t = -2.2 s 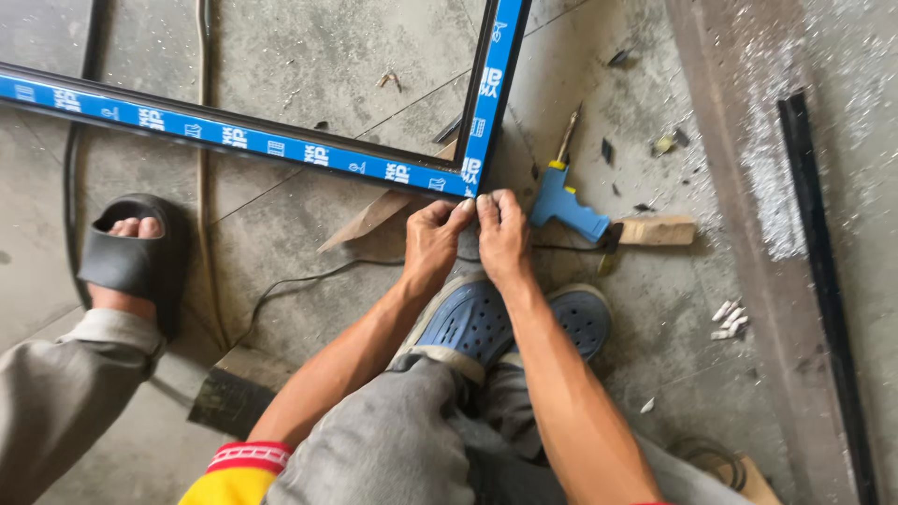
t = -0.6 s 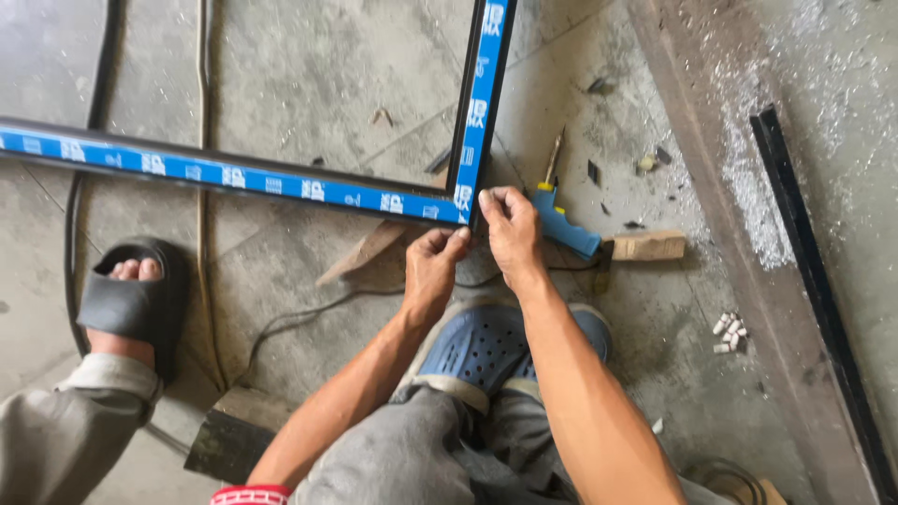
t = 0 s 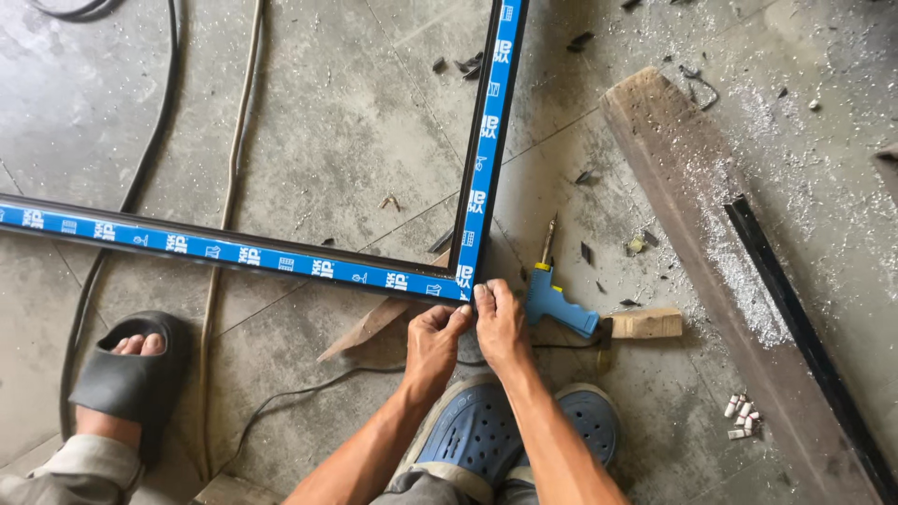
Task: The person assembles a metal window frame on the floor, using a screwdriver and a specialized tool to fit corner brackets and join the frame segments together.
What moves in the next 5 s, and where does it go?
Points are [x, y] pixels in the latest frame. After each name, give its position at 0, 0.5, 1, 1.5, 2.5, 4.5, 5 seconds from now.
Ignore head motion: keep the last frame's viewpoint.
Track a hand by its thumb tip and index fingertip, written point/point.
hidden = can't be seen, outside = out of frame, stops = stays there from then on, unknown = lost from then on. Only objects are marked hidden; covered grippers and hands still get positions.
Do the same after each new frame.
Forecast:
blue and yellow soldering gun: [546, 297] [546, 297] [546, 297] [539, 293] [532, 391] [605, 412] [589, 364]
left hand: [473, 306]/[475, 318] [465, 303]/[467, 311] [459, 305]/[460, 312] [464, 308]/[463, 313] [460, 309]/[448, 308] unknown
right hand: [482, 286]/[480, 294] [478, 291]/[477, 296] [506, 303]/[509, 298] [558, 328]/[569, 291] [524, 394]/[520, 379] [590, 400]/[594, 376] [576, 364]/[572, 344]

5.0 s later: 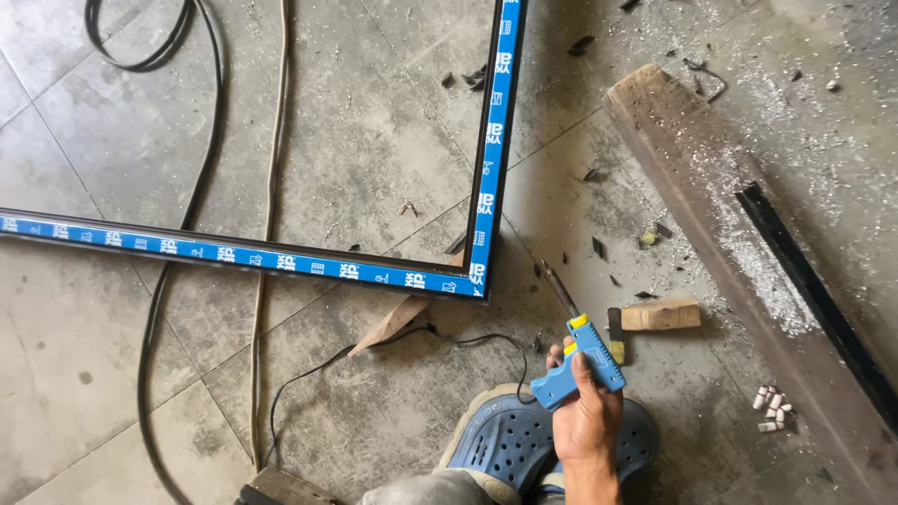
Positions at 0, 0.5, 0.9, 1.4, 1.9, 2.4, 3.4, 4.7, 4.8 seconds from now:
blue and yellow soldering gun: [588, 355] [570, 395] [537, 417] [544, 384] [543, 380] stops
right hand: [578, 356]/[577, 338] [562, 397]/[559, 377] [537, 409]/[530, 399] [539, 379]/[534, 372] [538, 377]/[535, 371] stops

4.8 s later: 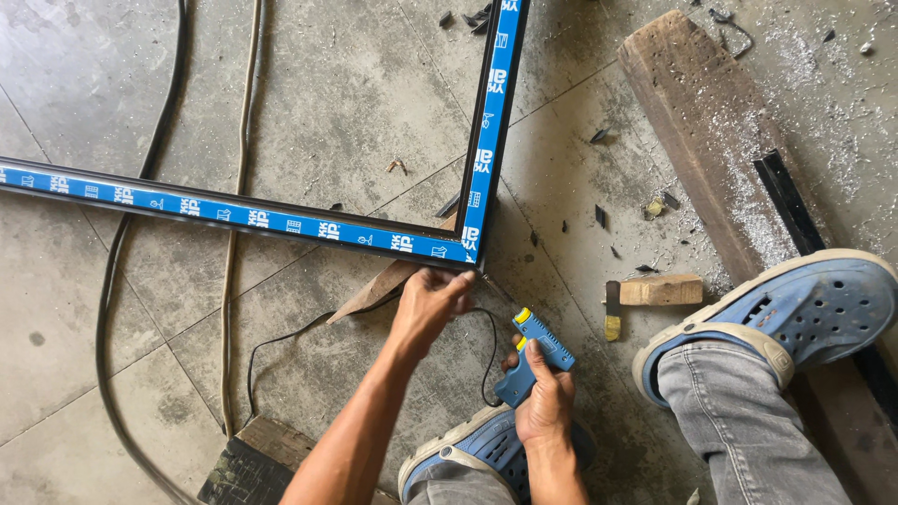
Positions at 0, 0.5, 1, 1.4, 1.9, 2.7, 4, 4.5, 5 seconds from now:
blue and yellow soldering gun: [537, 344] [536, 342] [537, 342] [536, 342] [534, 341] [537, 342] [539, 340] [566, 326] [566, 326]
left hand: [474, 277]/[458, 288] [506, 234]/[492, 246] [497, 247]/[496, 250] [496, 247]/[496, 251] [496, 243]/[500, 239] [467, 271]/[440, 267] [467, 271]/[442, 270] [467, 271]/[442, 268] [475, 270]/[449, 265]
right hand: [531, 343]/[524, 337] [529, 342]/[522, 333] [529, 342]/[523, 332] [529, 341]/[523, 334] [530, 341]/[522, 333] [531, 340]/[523, 335] [533, 340]/[526, 332] [540, 337]/[562, 334] [483, 255]/[483, 257]

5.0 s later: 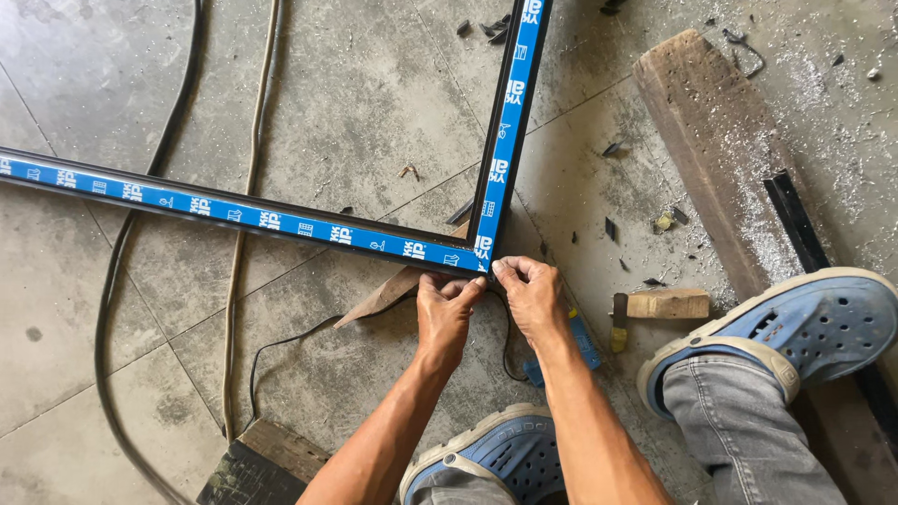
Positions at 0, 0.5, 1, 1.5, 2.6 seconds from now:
right hand: [494, 263]/[493, 265] [494, 273]/[493, 277] [500, 267]/[493, 270] [499, 269]/[495, 274] [562, 352]/[591, 353]

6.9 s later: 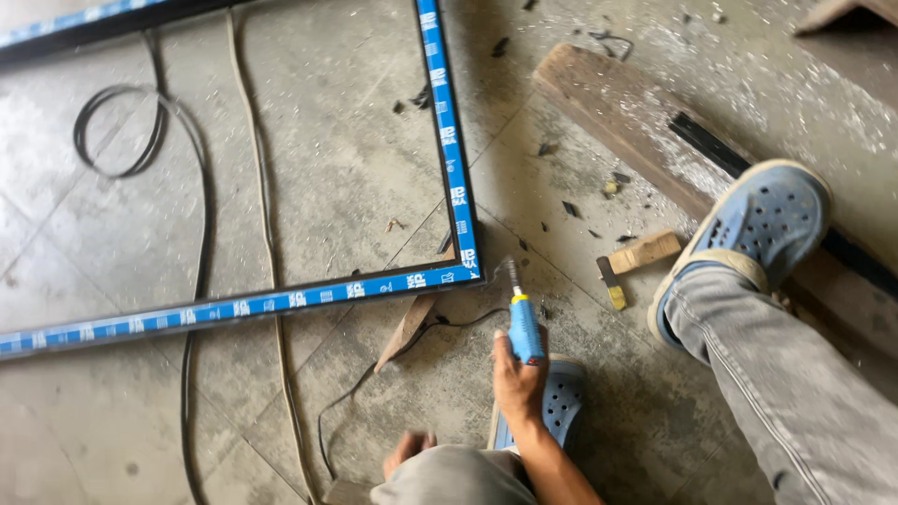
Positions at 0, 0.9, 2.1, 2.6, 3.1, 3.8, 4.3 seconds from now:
blue and yellow soldering gun: [523, 327] [566, 336] [553, 336] [577, 302] stops
small blade with yellow taped grip: [612, 283] [612, 283] [612, 283] [612, 283] [623, 271] [521, 275] [498, 280]
right hand: [501, 332]/[510, 331] [537, 340]/[536, 350] [528, 340]/[536, 337] [600, 313]/[621, 315] [618, 280]/[623, 273] [516, 275]/[516, 268] [506, 272]/[501, 271]

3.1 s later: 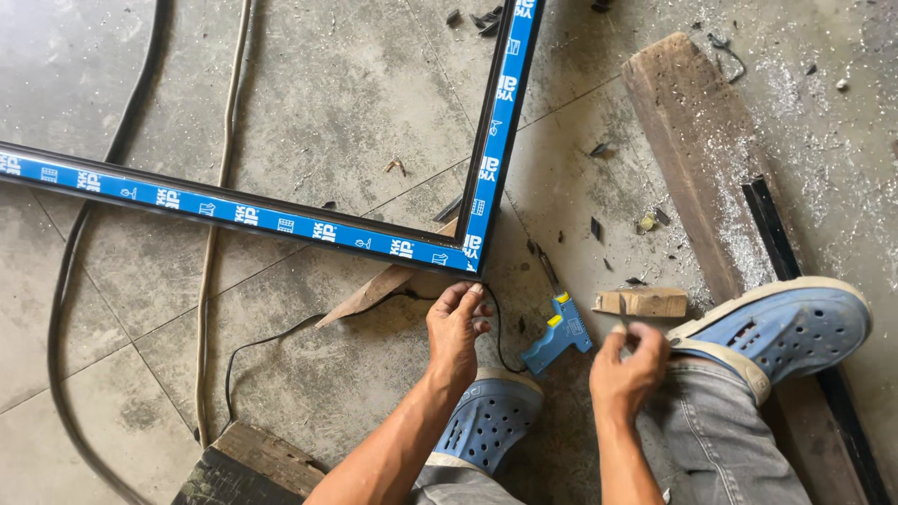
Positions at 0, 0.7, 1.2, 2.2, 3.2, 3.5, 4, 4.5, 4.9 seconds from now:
small blade with yellow taped grip: [624, 323] [525, 292] [495, 286] [777, 358] [655, 399] stops
left hand: [481, 289]/[481, 287] [484, 287]/[487, 286] [486, 291]/[486, 296] [427, 335]/[429, 338] [325, 354]/[340, 346] [269, 250]/[284, 250] [264, 228]/[272, 233] [235, 224]/[247, 231] [230, 227]/[244, 233]
right hand: [617, 331]/[626, 327] [525, 296]/[527, 288] [515, 289]/[510, 286] [794, 400]/[802, 392] [520, 337]/[533, 311] [477, 255]/[492, 252] [479, 244]/[487, 252] [432, 260]/[442, 278] [442, 256]/[451, 268]

